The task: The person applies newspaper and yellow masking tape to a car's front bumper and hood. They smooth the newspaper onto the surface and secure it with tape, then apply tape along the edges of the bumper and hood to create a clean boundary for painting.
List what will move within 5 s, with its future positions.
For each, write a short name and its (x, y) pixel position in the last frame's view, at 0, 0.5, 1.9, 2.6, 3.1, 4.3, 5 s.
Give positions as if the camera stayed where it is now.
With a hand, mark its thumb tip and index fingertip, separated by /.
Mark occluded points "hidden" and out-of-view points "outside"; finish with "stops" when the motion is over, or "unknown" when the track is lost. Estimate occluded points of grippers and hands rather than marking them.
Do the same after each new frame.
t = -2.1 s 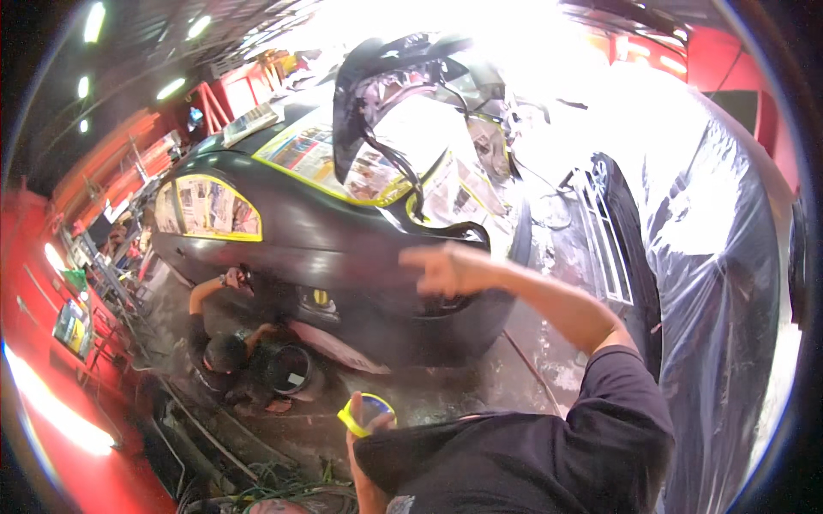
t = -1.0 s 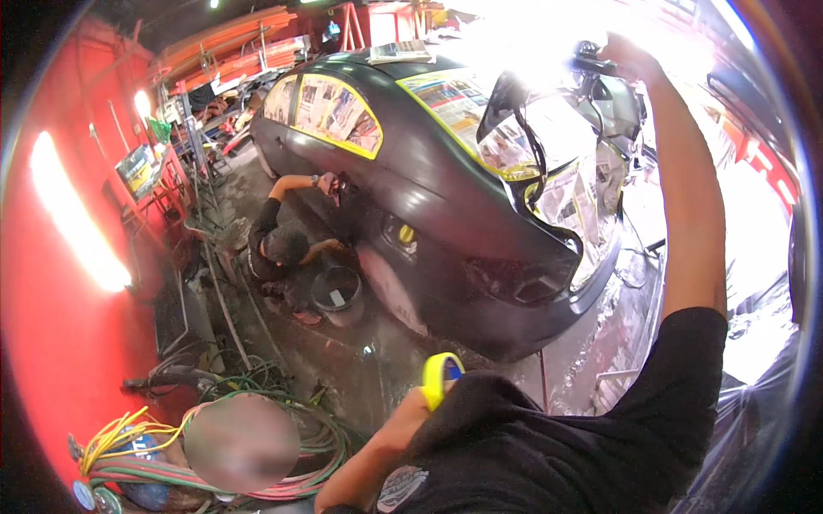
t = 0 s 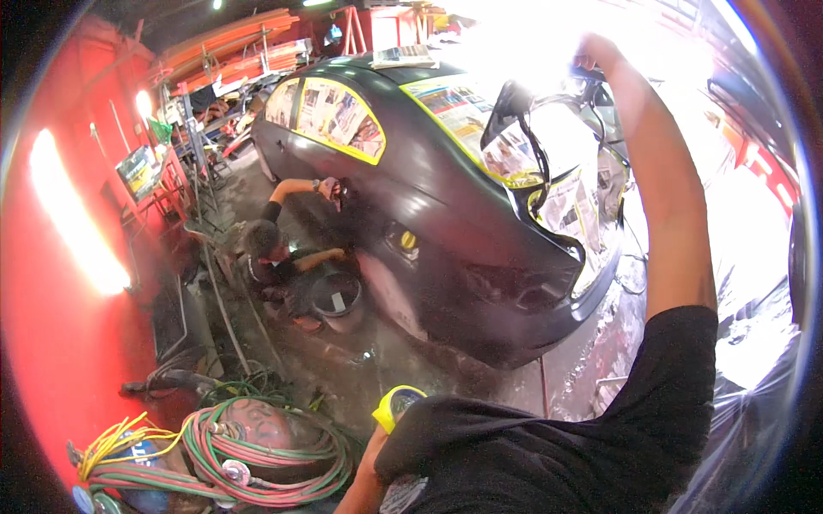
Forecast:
yellow masking tape roll: (400, 407) (393, 413) (402, 382) (382, 434) (390, 432) (380, 448) (406, 438)
left hand: (410, 423)/(418, 403) (401, 429)/(408, 409) (422, 375)/(438, 374) (394, 423)/(400, 421) (409, 425)/(411, 424) (409, 456)/(409, 443) (424, 448)/(422, 434)
right hand: (566, 37)/(568, 37) (590, 43)/(592, 45) (456, 437)/(448, 436) (466, 456)/(481, 499) (435, 485)/(466, 495) (489, 405)/(493, 407) (526, 421)/(528, 423)

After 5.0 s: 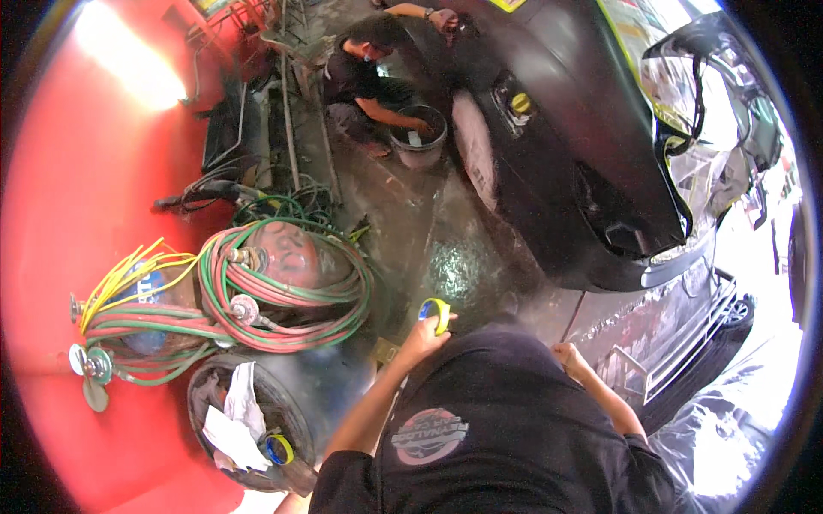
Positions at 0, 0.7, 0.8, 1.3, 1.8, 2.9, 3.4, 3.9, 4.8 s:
yellow masking tape roll: (433, 316) (453, 264) (445, 273) (521, 320) hidden (664, 109) (650, 122) hidden hidden
left hand: (446, 335)/(451, 318) (459, 273)/(477, 258) (453, 281)/(468, 267) (418, 357)/(419, 355) (423, 392)/(426, 393) (524, 73)/(523, 63) outside outside outside
right hand: (547, 354)/(547, 356) (467, 293)/(465, 287) (462, 296)/(462, 293) (520, 327)/(516, 315) (515, 325)/(512, 310) (645, 110)/(652, 93) (648, 122)/(652, 122) (645, 140)/(643, 146) (637, 146)/(640, 146)

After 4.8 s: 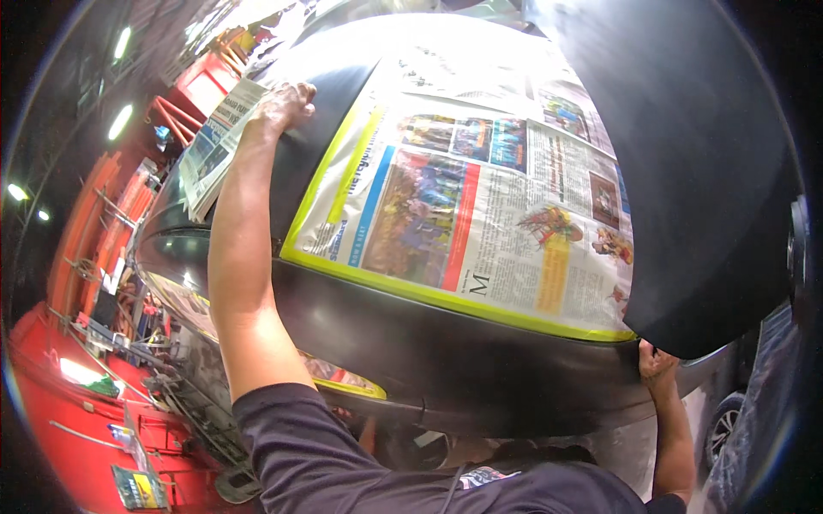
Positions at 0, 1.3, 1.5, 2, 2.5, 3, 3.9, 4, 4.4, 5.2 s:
stack of folded newspapers: (225, 141) (229, 138) (228, 138) (220, 140) (215, 147) (218, 152) (243, 132) (241, 132) (228, 140) (249, 126)
left hand: (306, 106)/(308, 102) (308, 106)/(307, 108) (303, 106)/(307, 105) (300, 107)/(308, 98) (292, 110)/(296, 110) (289, 106)/(272, 88) (224, 169)/(202, 178) (221, 169)/(198, 176) (230, 122)/(218, 123) (234, 155)/(200, 155)
right hand: (649, 341)/(648, 333) (640, 341)/(642, 327) (639, 344)/(642, 327) (644, 339)/(643, 330) (646, 341)/(645, 336) (652, 327)/(650, 317) (654, 327)/(654, 317) (653, 326)/(653, 316) (661, 321)/(657, 299) (661, 339)/(660, 321)

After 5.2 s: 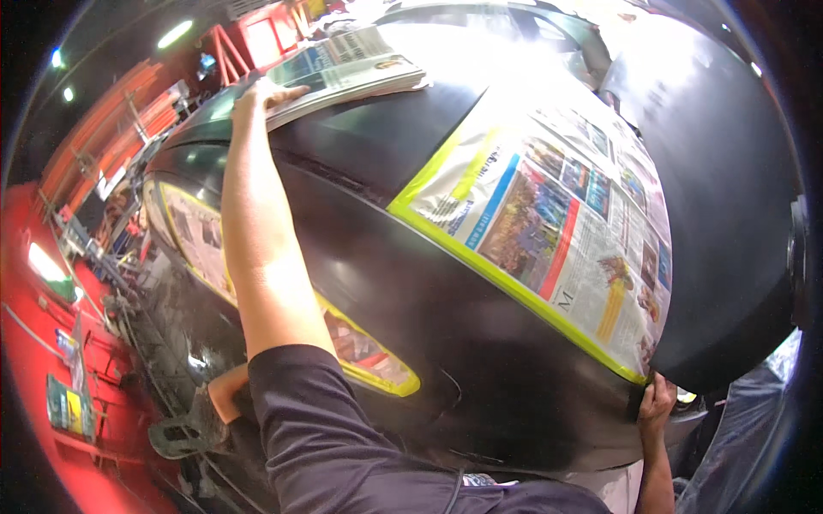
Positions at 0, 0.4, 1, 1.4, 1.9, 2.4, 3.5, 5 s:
stack of folded newspapers: (341, 73) (336, 75) (337, 73) (340, 75) (351, 69) (398, 45) (369, 79) (742, 447)
left hand: (310, 96)/(267, 82) (297, 92)/(267, 94) (293, 92)/(264, 90) (296, 91)/(267, 86) (303, 91)/(286, 82) (301, 34)/(309, 38) (318, 166)/(300, 151) (687, 451)/(677, 443)
right hand: (653, 392)/(654, 377) (646, 391)/(647, 384) (648, 389)/(647, 381) (649, 391)/(648, 382) (650, 388)/(651, 373) (646, 389)/(647, 374) (466, 61)/(455, 40) unknown

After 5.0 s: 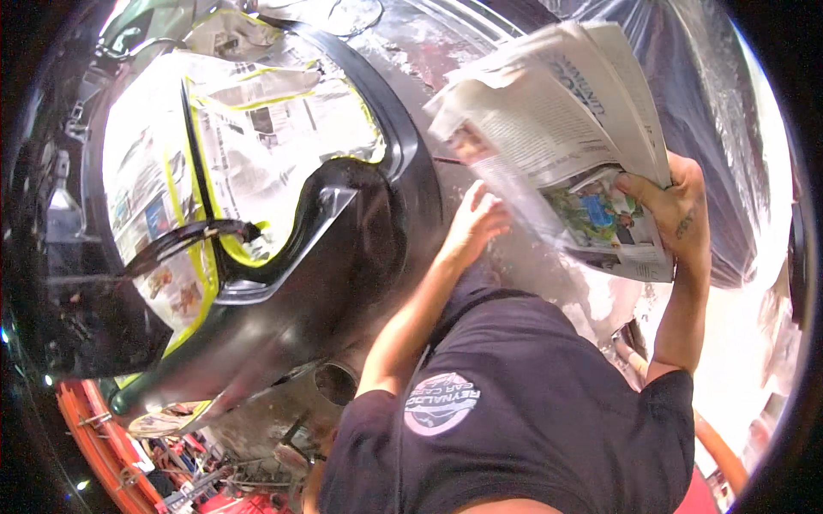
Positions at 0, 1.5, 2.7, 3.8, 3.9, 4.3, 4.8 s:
yellow masking tape roll: hidden outside outside (137, 77) (131, 86) hidden hidden
stack of folded newspapers: (559, 148) outside outside (147, 78) (141, 87) (96, 137) (45, 191)
left hand: (486, 198)/(481, 187) (368, 34)/(370, 42) (258, 8)/(260, 14) (146, 84)/(145, 88) (132, 91)/(130, 94) (92, 135)/(89, 141) (85, 200)/(85, 216)
right hand: (626, 176)/(616, 160) outside outside (144, 73)/(143, 75) (138, 81)/(137, 83) (94, 127)/(91, 129) (46, 194)/(43, 198)

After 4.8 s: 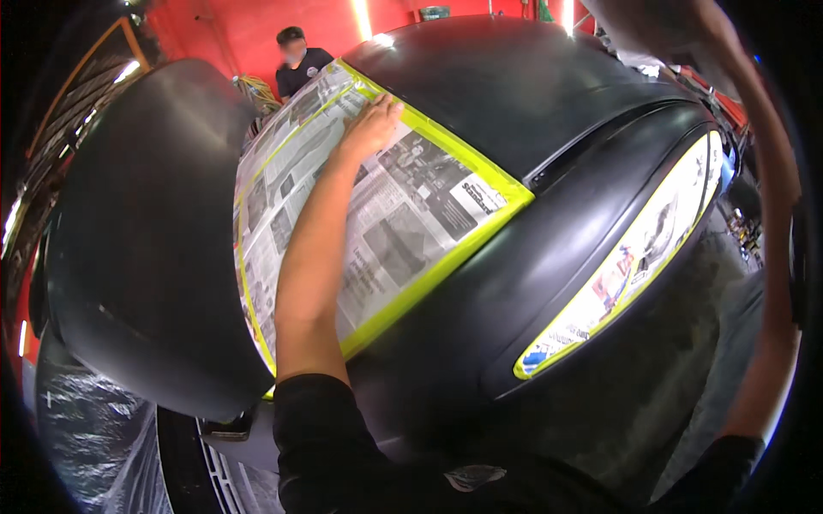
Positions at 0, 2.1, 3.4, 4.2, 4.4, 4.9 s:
yellow masking tape roll: hidden hidden (718, 357) (715, 387) (709, 385) (726, 355)
stack of folded newspapers: (649, 26) (651, 113) (682, 383) (683, 380) (683, 377) (707, 355)
crumpled white rag: (639, 62) (639, 62) (639, 62) (624, 60) (560, 27) (537, 25)
left hand: (363, 118)/(354, 107) (564, 242)/(565, 173) (617, 365)/(615, 331) (631, 67)/(633, 54) (569, 34)/(567, 21) (559, 31)/(546, 26)
right hand: (607, 18)/(597, 2) (709, 38)/(706, 31) (701, 383)/(703, 379) (703, 389)/(704, 388) (698, 386)/(699, 385) (719, 359)/(719, 357)

